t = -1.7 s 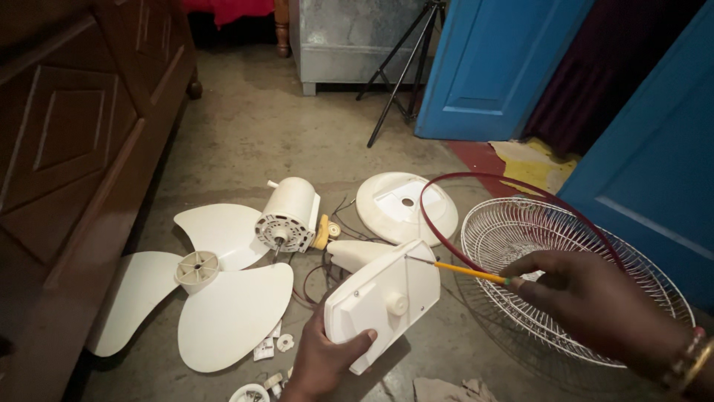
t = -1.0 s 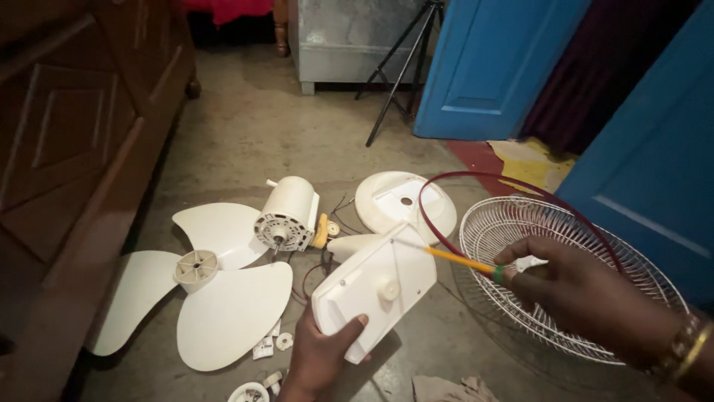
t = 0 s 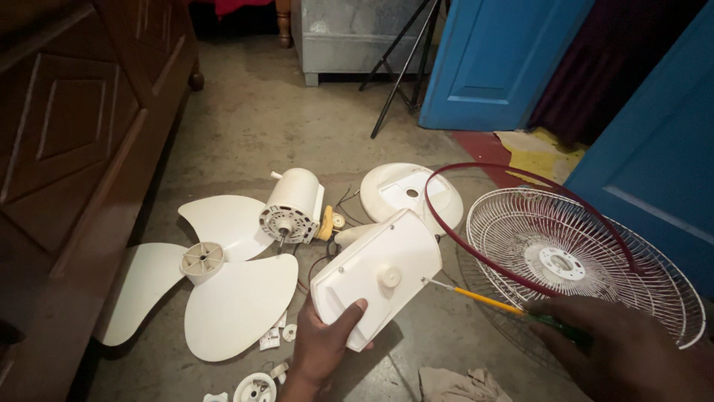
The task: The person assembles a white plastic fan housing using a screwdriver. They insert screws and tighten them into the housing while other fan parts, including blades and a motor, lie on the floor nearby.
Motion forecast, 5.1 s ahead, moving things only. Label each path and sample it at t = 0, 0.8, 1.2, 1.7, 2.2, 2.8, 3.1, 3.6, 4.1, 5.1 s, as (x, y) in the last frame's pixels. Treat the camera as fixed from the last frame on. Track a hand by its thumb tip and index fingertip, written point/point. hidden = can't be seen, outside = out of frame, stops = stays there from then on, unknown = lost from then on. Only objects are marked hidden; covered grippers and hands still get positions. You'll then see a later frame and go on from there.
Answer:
yellow screwdriver with green handle: (507, 307) (503, 310) (502, 307) (502, 318) (504, 316) (502, 315) (500, 315) (500, 326) (500, 318) (500, 312)
left hand: (361, 302)/(349, 279) (361, 302)/(349, 279) (361, 303)/(349, 280) (371, 311)/(356, 283) (367, 312)/(354, 285) (363, 306)/(351, 281) (371, 310)/(353, 284) (375, 314)/(357, 287) (370, 310)/(353, 284) (368, 310)/(353, 284)
right hand: (536, 340)/(539, 314) (534, 341)/(531, 318) (534, 337)/(532, 315) (532, 338)/(531, 324) (540, 341)/(548, 329) (539, 338)/(547, 331) (547, 351)/(537, 321) (535, 355)/(537, 334) (529, 343)/(536, 333) (538, 342)/(520, 313)

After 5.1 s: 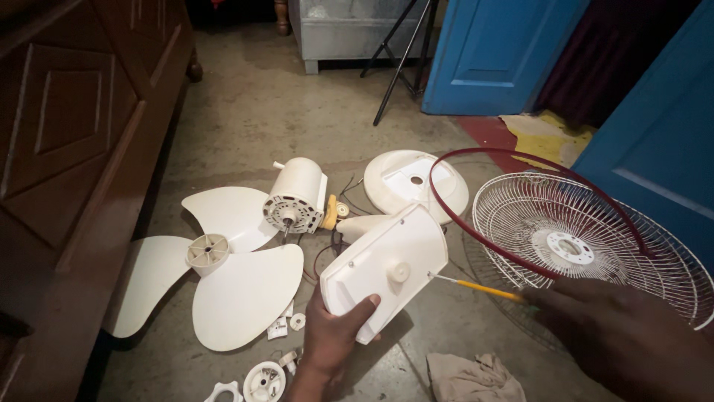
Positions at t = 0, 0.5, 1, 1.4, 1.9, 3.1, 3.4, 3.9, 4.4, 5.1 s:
white plastic fan housing: (384, 271) (388, 273) (361, 248) (363, 249) (365, 250) (380, 251) (384, 256) (384, 259) (381, 257) (377, 256)
yellow screwdriver with green handle: (509, 296) (509, 294) (475, 321) (465, 329) (466, 328) (458, 323) (455, 325) (461, 324) (455, 329) (452, 328)
left hand: (375, 297)/(358, 271) (381, 299)/(362, 273) (345, 273)/(337, 258) (348, 275)/(338, 259) (351, 276)/(341, 259) (334, 267)/(333, 256) (334, 272)/(333, 259) (333, 273)/(334, 260) (331, 275)/(331, 263) (325, 275)/(330, 262)
right hand: (548, 325)/(529, 296) (539, 314)/(531, 297) (516, 359)/(502, 319) (502, 362)/(497, 335) (505, 360)/(495, 331) (499, 359)/(497, 336) (480, 352)/(501, 348) (483, 347)/(508, 338) (494, 354)/(495, 344) (495, 360)/(492, 340)

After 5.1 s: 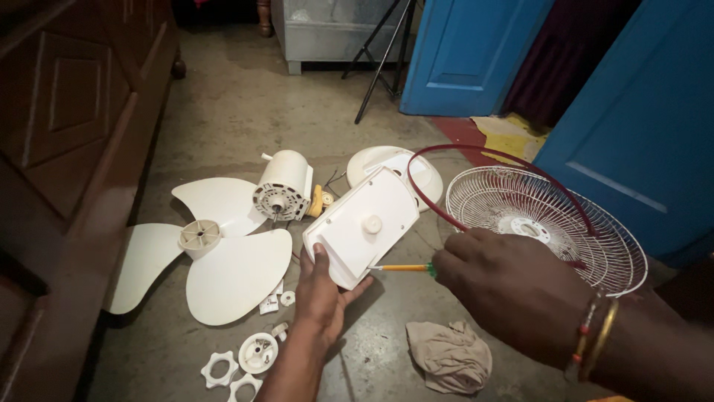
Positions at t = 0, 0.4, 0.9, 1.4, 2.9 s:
right hand: (453, 289)/(451, 275) (444, 282)/(460, 272) (435, 272)/(457, 267) (437, 289)/(460, 279) (447, 296)/(466, 273)

